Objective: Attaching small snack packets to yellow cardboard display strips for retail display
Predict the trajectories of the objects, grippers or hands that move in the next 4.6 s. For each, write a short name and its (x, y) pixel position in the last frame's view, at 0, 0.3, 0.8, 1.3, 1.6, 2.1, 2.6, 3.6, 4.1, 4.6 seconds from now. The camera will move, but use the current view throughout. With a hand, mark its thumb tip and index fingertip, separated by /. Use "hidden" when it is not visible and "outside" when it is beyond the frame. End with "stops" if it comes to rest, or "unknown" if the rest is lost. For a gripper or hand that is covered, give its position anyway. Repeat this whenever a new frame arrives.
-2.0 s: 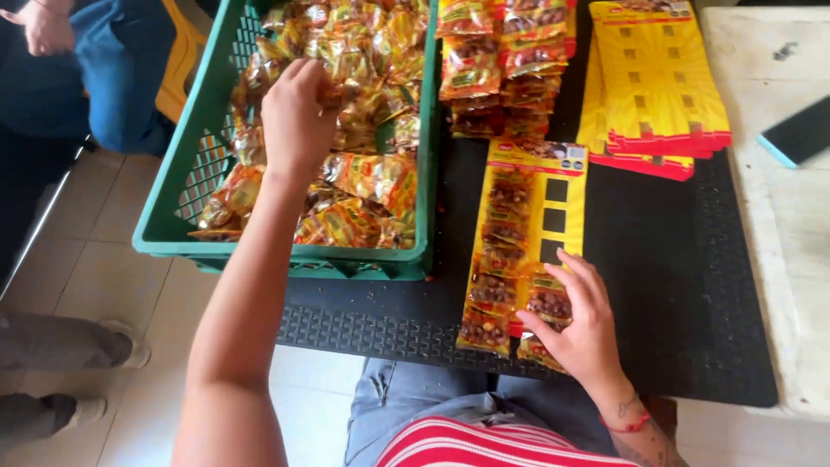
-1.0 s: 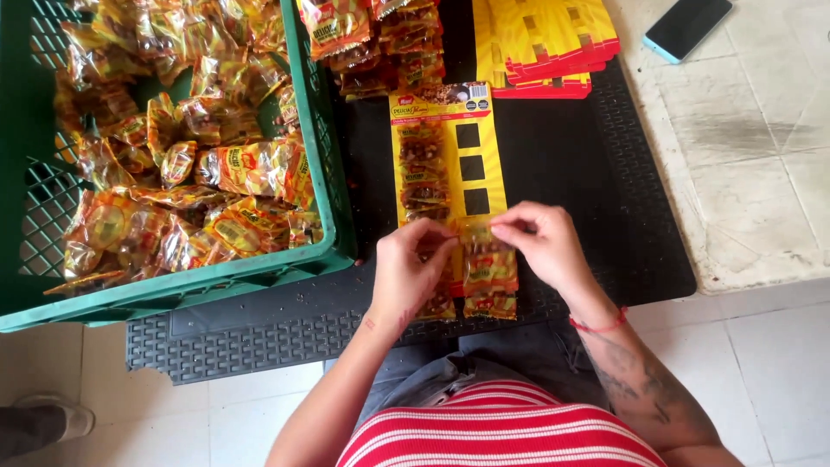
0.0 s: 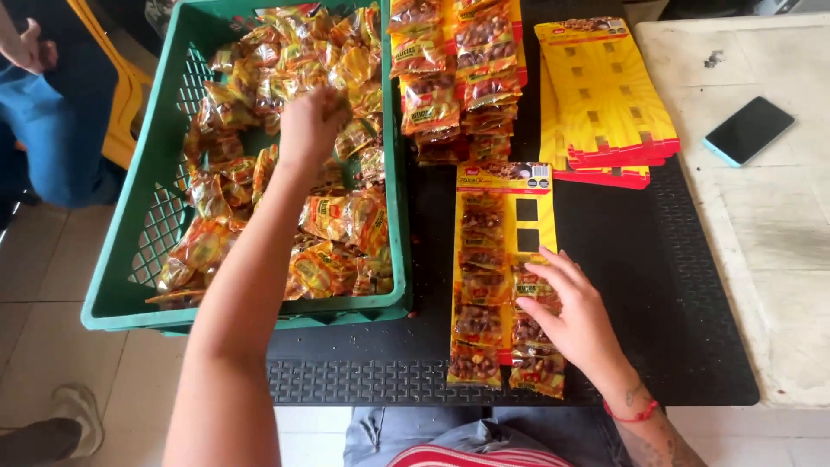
yellow display strip with packets: (506, 270) (506, 270) (506, 270) (506, 270) (506, 270) (506, 270) (506, 270) (508, 263) (647, 300) (787, 284)
small snack packet: (340, 106) (477, 200) (541, 277) (534, 257) (531, 248) (808, 264) stops
small snack packet: hidden hidden hidden hidden (312, 166) (308, 168) (511, 230) (535, 216) (795, 230) (795, 230)
left hand: (345, 114)/(332, 109) (461, 198)/(449, 187) (535, 294)/(517, 256) (521, 238)/(514, 236) (521, 230)/(516, 209) (300, 155)/(289, 147) (507, 252)/(470, 255) (511, 340)/(480, 277) (594, 406)/(606, 356) (536, 367)/(547, 343)
right hand: (518, 299)/(525, 266) (510, 271)/(510, 237) (562, 275)/(567, 273) (542, 241)/(549, 227) (529, 239)/(534, 239) (513, 266)/(519, 232) (519, 235)/(519, 224) (495, 262)/(513, 214) (627, 338)/(644, 297) (710, 226)/(715, 198)

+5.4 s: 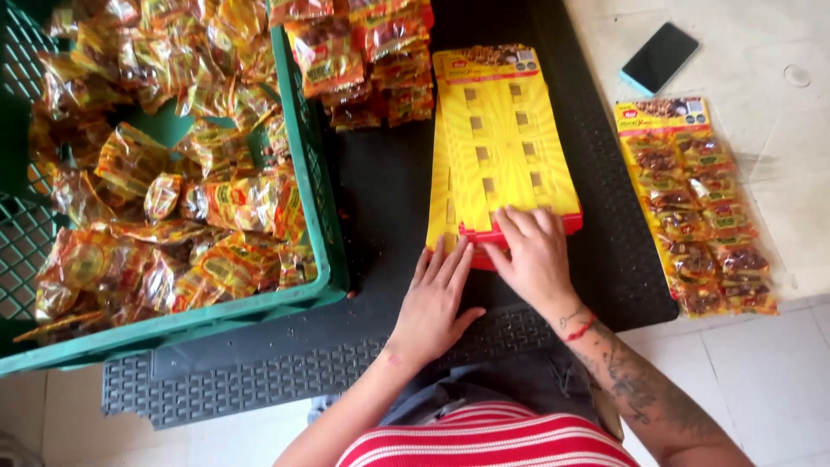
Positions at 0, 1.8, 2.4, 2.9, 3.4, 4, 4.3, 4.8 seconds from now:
yellow cardboard display strip: (506, 140) (610, 127) (482, 236) stops
stack of yellow cardboard strips: (499, 156) (510, 26) (507, 41) stops
small snack packet: hidden hidden (226, 126) (208, 74) (438, 329) (472, 359) (478, 337) (462, 342)
left hand: (482, 311)/(473, 246) (496, 154)/(482, 128) (244, 153)/(274, 141) (183, 66)/(163, 44) (437, 303)/(397, 254) (462, 335)/(461, 303) (458, 301)/(454, 274) (336, 202)/(340, 204)
right hand: (484, 246)/(495, 212) (647, 259)/(642, 261) (474, 299)/(487, 269) (500, 264)/(525, 217) (462, 292)/(458, 280) (487, 336)/(507, 305) (489, 303)/(515, 277) (446, 351)/(440, 313)

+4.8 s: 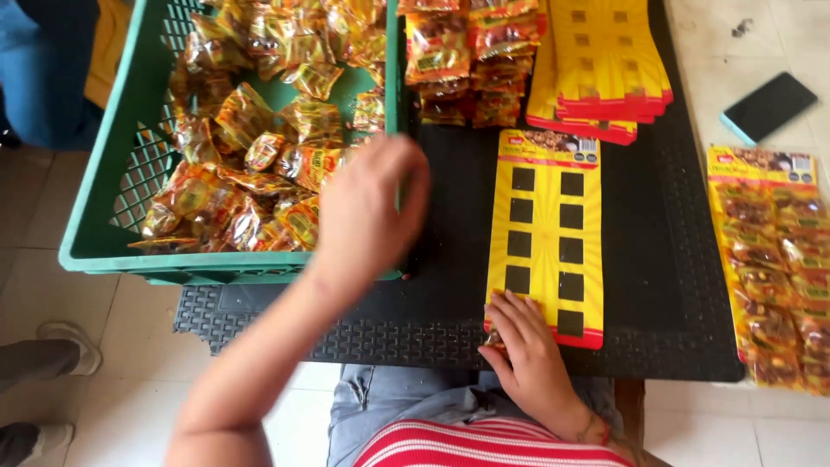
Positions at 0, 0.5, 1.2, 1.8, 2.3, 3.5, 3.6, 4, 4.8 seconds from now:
small snack packet: (498, 337) (495, 319) (492, 332) stops
small snack packet: (368, 112) (369, 80) (480, 249) (496, 253) (508, 296) (489, 288) (496, 294) stops
small snack packet: hidden hidden (332, 123) (332, 123) (332, 123) (324, 117) (322, 103) (263, 51) (504, 258)
left hand: (414, 174)/(417, 176) (374, 90)/(371, 88) (456, 244)/(456, 241) (462, 245)/(465, 257) (499, 280)/(503, 278) (347, 144)/(336, 115) (320, 116)/(326, 104) (297, 49)/(238, 29) (494, 230)/(494, 228)
right hand: (478, 345)/(481, 307) (488, 337)/(499, 291) (504, 245)/(509, 249) (540, 255)/(535, 256) (530, 295)/(539, 269) (471, 311)/(477, 275) (485, 301)/(490, 266) (503, 276)/(506, 256) (522, 234)/(524, 224)

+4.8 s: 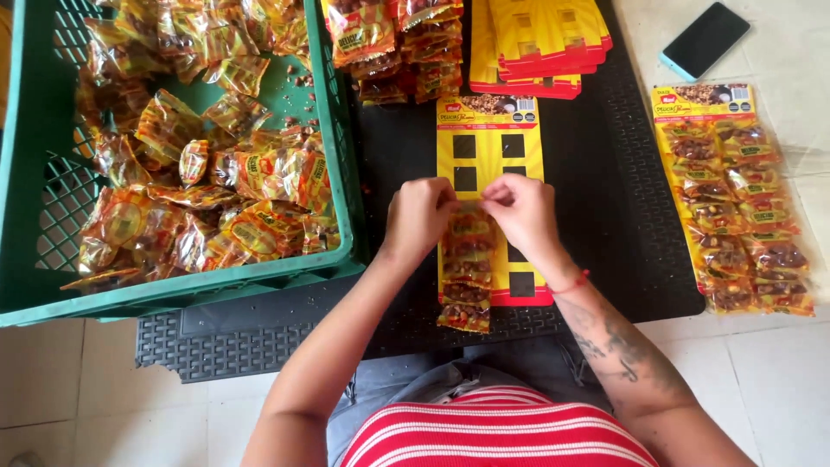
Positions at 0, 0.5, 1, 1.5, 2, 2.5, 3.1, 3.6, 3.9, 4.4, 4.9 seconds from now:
small snack packet: (239, 74) (239, 74) (233, 42) (317, 79) (458, 208) (466, 205) (456, 194) stops
small snack packet: hidden hidden hidden hidden (245, 77) (245, 77) (245, 77) (264, 73) (264, 61) (458, 205) (501, 158)
left hand: (453, 204)/(452, 202) (330, 116)/(337, 123) (265, 65)/(235, 14) (315, 48)/(317, 61) (440, 199)/(437, 191) (452, 177)/(452, 164) (396, 162)/(404, 151) (264, 94)/(255, 64) (273, 50)/(270, 50) (472, 258)/(441, 222) (481, 246)/(474, 227)
right hand: (482, 203)/(481, 193) (443, 225)/(433, 209) (443, 228)/(432, 211) (436, 220)/(428, 187) (476, 215)/(482, 212) (479, 177)/(480, 171) (428, 215)/(439, 171) (423, 226)/(436, 175) (430, 208)/(444, 161) (484, 189)/(489, 190) (515, 134)/(518, 133)

